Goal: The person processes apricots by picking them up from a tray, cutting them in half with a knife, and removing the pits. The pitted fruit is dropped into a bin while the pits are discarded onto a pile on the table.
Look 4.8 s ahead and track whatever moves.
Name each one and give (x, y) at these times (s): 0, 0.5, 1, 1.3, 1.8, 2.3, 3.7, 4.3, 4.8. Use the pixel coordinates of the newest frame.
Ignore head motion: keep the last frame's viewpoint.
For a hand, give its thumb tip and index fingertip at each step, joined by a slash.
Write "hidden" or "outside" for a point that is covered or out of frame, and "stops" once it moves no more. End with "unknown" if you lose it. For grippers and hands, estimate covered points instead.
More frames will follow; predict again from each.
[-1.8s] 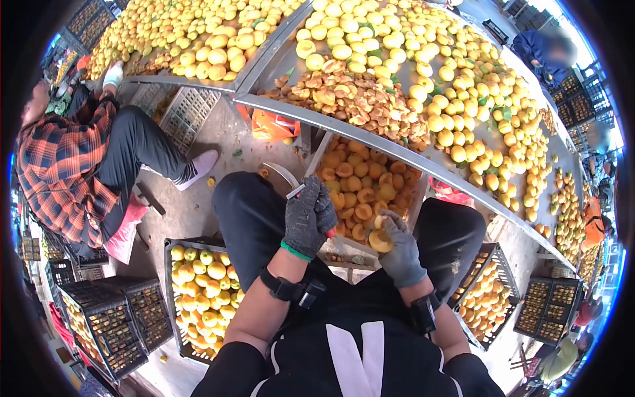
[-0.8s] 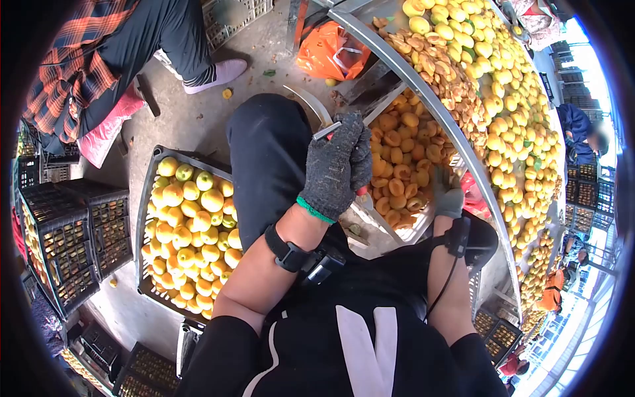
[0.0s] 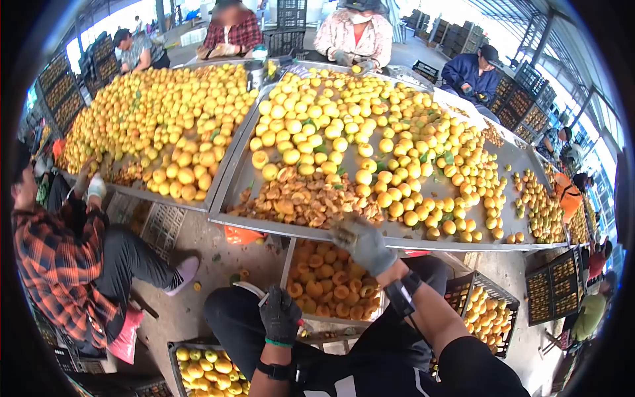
red-handled curved knife: (264, 299) (312, 286) (330, 286) (327, 285) (369, 307) (370, 310) (376, 319) (372, 326) (376, 316)
yellow-orange apricot: hidden (417, 179) (418, 162) (398, 248) (385, 306) (383, 317) (389, 320) (391, 320) (389, 313)
left hand: (274, 287)/(281, 300) (319, 284)/(326, 289) (347, 294)/(342, 297) (342, 283)/(339, 282) (364, 328)/(361, 327) (366, 328)/(357, 314) (381, 338)/(370, 317) (375, 343)/(371, 322) (380, 339)/(367, 316)
right hand: (351, 220)/(343, 216) (416, 182)/(419, 177) (418, 171)/(422, 156) (401, 251)/(389, 232) (385, 295)/(374, 290) (388, 302)/(377, 300) (399, 299)/(389, 299) (393, 295)/(387, 302) (399, 287)/(389, 294)

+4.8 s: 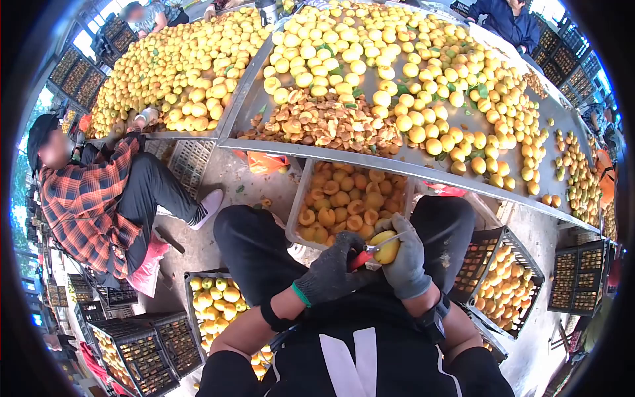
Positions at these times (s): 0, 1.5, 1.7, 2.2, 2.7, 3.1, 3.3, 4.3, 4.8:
red-handled curved knife: (371, 249) (360, 248) (332, 219) (352, 274) (349, 278) (352, 275) (352, 275) (356, 254) (354, 251)
yellow-orange apricot: (385, 247) (373, 252) (391, 238) (394, 248) (382, 257) (382, 258) (384, 257) (377, 238) (371, 234)
left hand: (372, 278)/(361, 247) (370, 275)/(361, 255) (349, 244)/(333, 221) (361, 287)/(359, 257) (349, 287)/(349, 263) (344, 284)/(352, 264) (344, 282)/(352, 262) (361, 269)/(354, 247) (360, 261)/(351, 244)
right hand: (400, 218)/(388, 225) (366, 255)/(366, 240) (402, 235)/(390, 222) (386, 271)/(396, 225) (374, 288)/(380, 242) (370, 288)/(383, 245) (369, 284)/(384, 243) (366, 255)/(373, 220) (372, 245)/(372, 220)

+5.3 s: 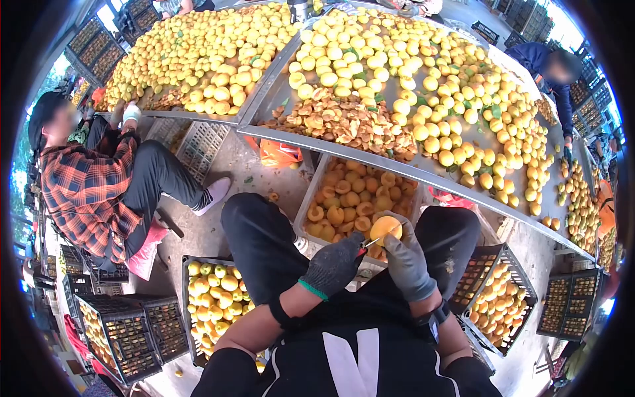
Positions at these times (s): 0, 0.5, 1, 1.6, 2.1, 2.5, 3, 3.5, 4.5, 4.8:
red-handled curved knife: (363, 246) (358, 248) (357, 253) (365, 258) (356, 236) (347, 218) (342, 250) (354, 262) (359, 277) (363, 273)
yellow-orange apricot: (386, 230) (380, 236) (378, 238) (366, 260) (378, 238) (384, 228) (394, 249) (388, 261) (399, 262) (399, 262)
left hand: (362, 253)/(359, 235) (348, 252)/(353, 237) (352, 257)/(353, 242) (372, 281)/(370, 234) (387, 252)/(380, 222) (366, 241)/(362, 224) (354, 266)/(346, 239) (360, 276)/(355, 253) (356, 287)/(362, 265) (356, 279)/(366, 260)
right hand: (392, 234)/(387, 216) (394, 237)/(377, 227) (373, 246)/(382, 222) (377, 245)/(356, 235) (387, 229)/(382, 221) (401, 214)/(379, 218) (395, 264)/(385, 229) (381, 280)/(383, 239) (381, 282)/(397, 244) (386, 280)/(397, 243)

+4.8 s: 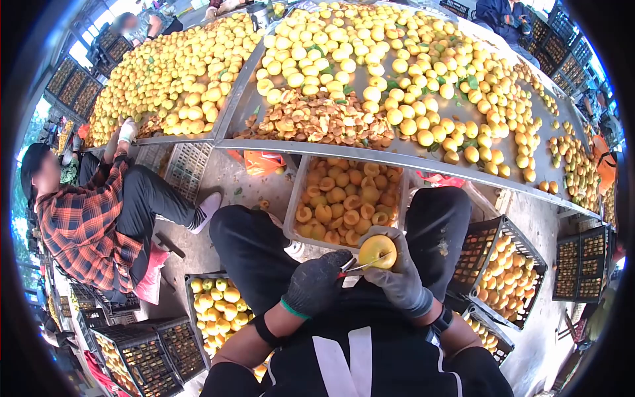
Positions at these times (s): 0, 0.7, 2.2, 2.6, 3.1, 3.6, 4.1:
red-handled curved knife: (348, 268) (338, 258) (349, 239) (310, 207) (324, 197) (330, 193) (302, 203)
yellow-orange apricot: (378, 253) (368, 241) (366, 237) (384, 221) (371, 233) (362, 226) (348, 265)
apricot half: hidden hidden hidden (335, 216) (337, 196) hidden hidden
brown apricot pit: hidden hidden hidden (383, 217) (372, 231) (364, 224) (349, 262)
left hand: (342, 275)/(349, 254) (357, 273)/(344, 240) (383, 254)/(377, 222) (319, 198)/(346, 199) (340, 201)/(338, 196) (348, 206)/(335, 188) (329, 212)/(336, 199)
right hand: (366, 273)/(374, 234) (387, 226)/(363, 224) (366, 228)/(374, 220) (367, 225)/(385, 198) (377, 216)/(362, 218) (362, 216)/(354, 208) (337, 264)/(331, 250)

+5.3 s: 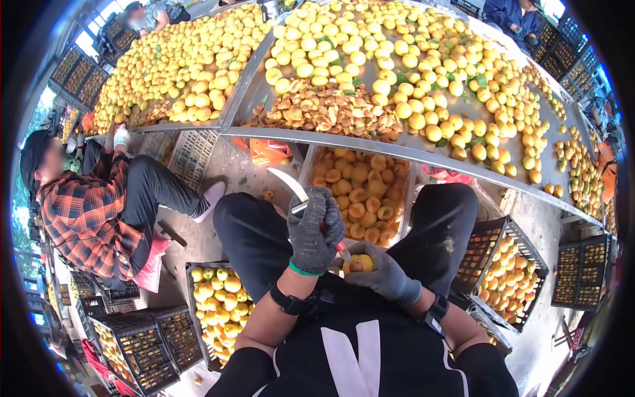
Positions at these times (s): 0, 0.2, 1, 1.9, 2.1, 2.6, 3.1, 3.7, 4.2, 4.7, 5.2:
red-handled curved knife: (305, 203) (305, 210) (308, 209) (315, 208) (316, 206) (306, 217) (299, 229) (288, 211) (281, 208) (282, 208) (291, 208)
yellow-orange apricot: (359, 265) (358, 268) (360, 269) (362, 269) (360, 274) (346, 276) (366, 193) hidden hidden hidden hidden
left hand: (320, 195)/(326, 194) (323, 203)/(326, 201) (328, 204)/(331, 204) (340, 204)/(343, 205) (338, 200)/(342, 202) (322, 206)/(321, 219) (311, 219)/(312, 227) (301, 204)/(302, 212) (294, 202)/(293, 208) (297, 204)/(295, 212) (308, 205)/(305, 214)
right hand: (346, 278)/(347, 254) (344, 282)/(343, 259) (347, 281)/(350, 258) (341, 280)/(355, 254) (342, 289)/(349, 264) (347, 279)/(343, 260) (383, 197)/(373, 193) (380, 137)/(372, 141) (339, 222)/(337, 220) (340, 221)/(341, 214) (374, 98)/(374, 89)

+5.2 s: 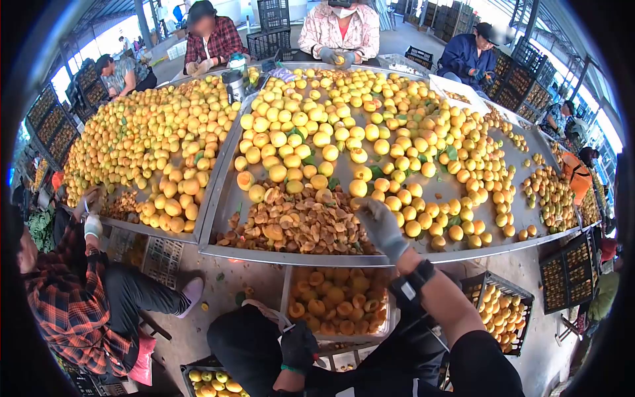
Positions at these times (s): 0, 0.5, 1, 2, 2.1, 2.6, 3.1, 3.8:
red-handled curved knife: (288, 328) (310, 321) (311, 324) (307, 330) (292, 339) (331, 370) (339, 373) (357, 359)
yellow apricot: (358, 188) (351, 186) (373, 289) (393, 277) (383, 291) (352, 348) (361, 358) (372, 358)
left hand: (303, 323)/(302, 332) (318, 320)/(319, 323) (327, 323)/(325, 324) (321, 331)/(318, 333) (309, 336)/(307, 338) (333, 373)/(325, 360) (338, 386)/(344, 376) (341, 372)/(337, 359)
right hand: (357, 215)/(357, 203) (354, 192)/(353, 177) (386, 275)/(364, 279) (408, 264)/(392, 264) (395, 276)/(382, 279) (342, 351)/(337, 347) (355, 356)/(344, 353) (361, 379)/(353, 358)

